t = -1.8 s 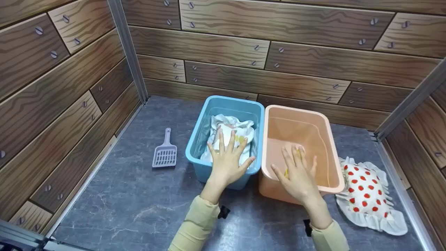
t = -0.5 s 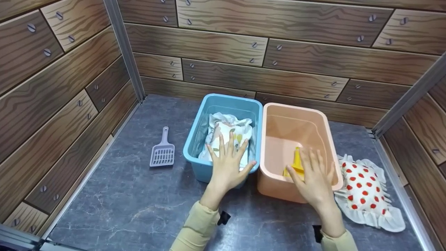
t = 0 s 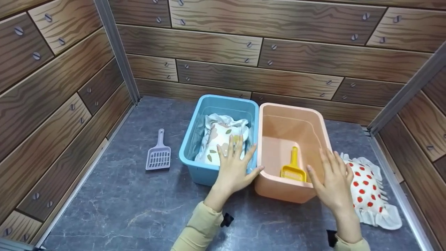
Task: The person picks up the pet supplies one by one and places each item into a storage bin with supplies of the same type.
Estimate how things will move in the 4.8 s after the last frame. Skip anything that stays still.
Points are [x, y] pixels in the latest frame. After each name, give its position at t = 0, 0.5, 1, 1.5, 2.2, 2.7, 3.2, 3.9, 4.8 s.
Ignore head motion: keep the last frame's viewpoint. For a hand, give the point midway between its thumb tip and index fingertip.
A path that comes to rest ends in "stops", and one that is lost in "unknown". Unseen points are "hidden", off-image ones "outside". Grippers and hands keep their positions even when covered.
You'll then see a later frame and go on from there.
white ruffled strawberry-print pillow: [364, 188] [364, 188] [364, 188] [364, 188] [364, 188] [364, 188] [364, 188] [364, 188] [356, 182]
left hand: [265, 158] [273, 163] [258, 160] [238, 156] [214, 152] [203, 150] [201, 152] stops
right hand: [318, 161] [333, 163] [343, 168] [357, 172] [364, 176] [370, 179] [372, 179] [379, 183] [376, 184]

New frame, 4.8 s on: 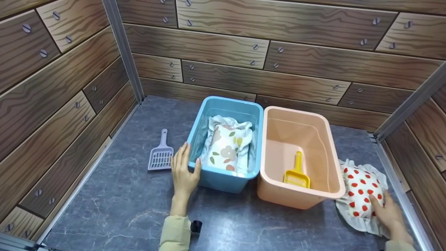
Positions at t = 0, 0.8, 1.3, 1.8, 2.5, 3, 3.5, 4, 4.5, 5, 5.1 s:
white ruffled strawberry-print pillow: [363, 192] [361, 191] [361, 191] [361, 191] [365, 188] [370, 180] [376, 172] [378, 162] [373, 156] [367, 150] [363, 150]
right hand: [381, 193] [377, 190] [378, 189] [379, 189] [384, 187] [391, 181] [398, 173] [403, 165] [398, 157] [391, 153] [388, 152]

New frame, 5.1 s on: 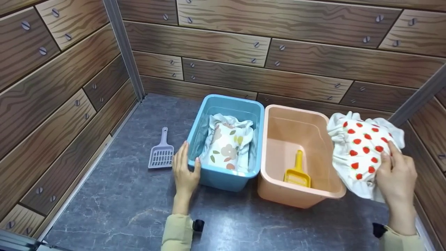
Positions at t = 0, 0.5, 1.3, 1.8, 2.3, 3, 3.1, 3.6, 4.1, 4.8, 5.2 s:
white ruffled strawberry-print pillow: [366, 149] [352, 147] [327, 141] [314, 138] [301, 135] [286, 132] [285, 131] [282, 130] [278, 124] [257, 113] [248, 108]
right hand: [390, 150] [375, 148] [350, 140] [336, 136] [323, 133] [308, 128] [307, 127] [306, 126] [303, 119] [281, 110] [270, 106]

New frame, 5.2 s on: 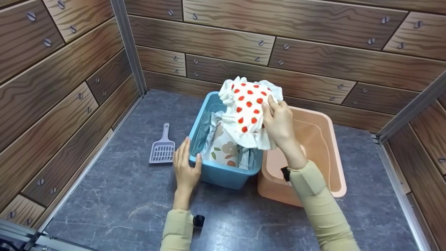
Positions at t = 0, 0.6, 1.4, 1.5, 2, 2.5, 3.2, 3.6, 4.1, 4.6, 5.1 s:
white ruffled strawberry-print pillow: [250, 105] [241, 107] [232, 112] [232, 112] [229, 116] [227, 119] [225, 121] [225, 125] [225, 130] [224, 133] [223, 133]
right hand: [272, 104] [263, 105] [252, 110] [251, 110] [247, 113] [245, 117] [242, 128] [242, 131] [241, 136] stops

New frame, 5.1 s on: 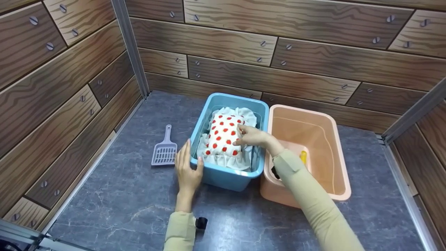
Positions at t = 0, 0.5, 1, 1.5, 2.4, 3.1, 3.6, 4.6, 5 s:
left hand: [202, 152] [202, 152] [202, 152] [204, 152] [200, 148] [188, 134] [185, 132] [178, 131] [173, 130]
right hand: [241, 136] [242, 133] [245, 130] [250, 122] [280, 119] [307, 141] [321, 162] [350, 184] [350, 185]

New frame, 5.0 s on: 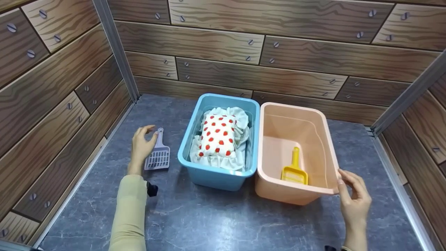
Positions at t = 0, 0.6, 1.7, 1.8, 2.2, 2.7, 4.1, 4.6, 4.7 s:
left hand: [165, 133] [164, 135] [167, 138] [168, 138] [169, 140] [169, 138] [166, 141] [163, 142] [161, 143]

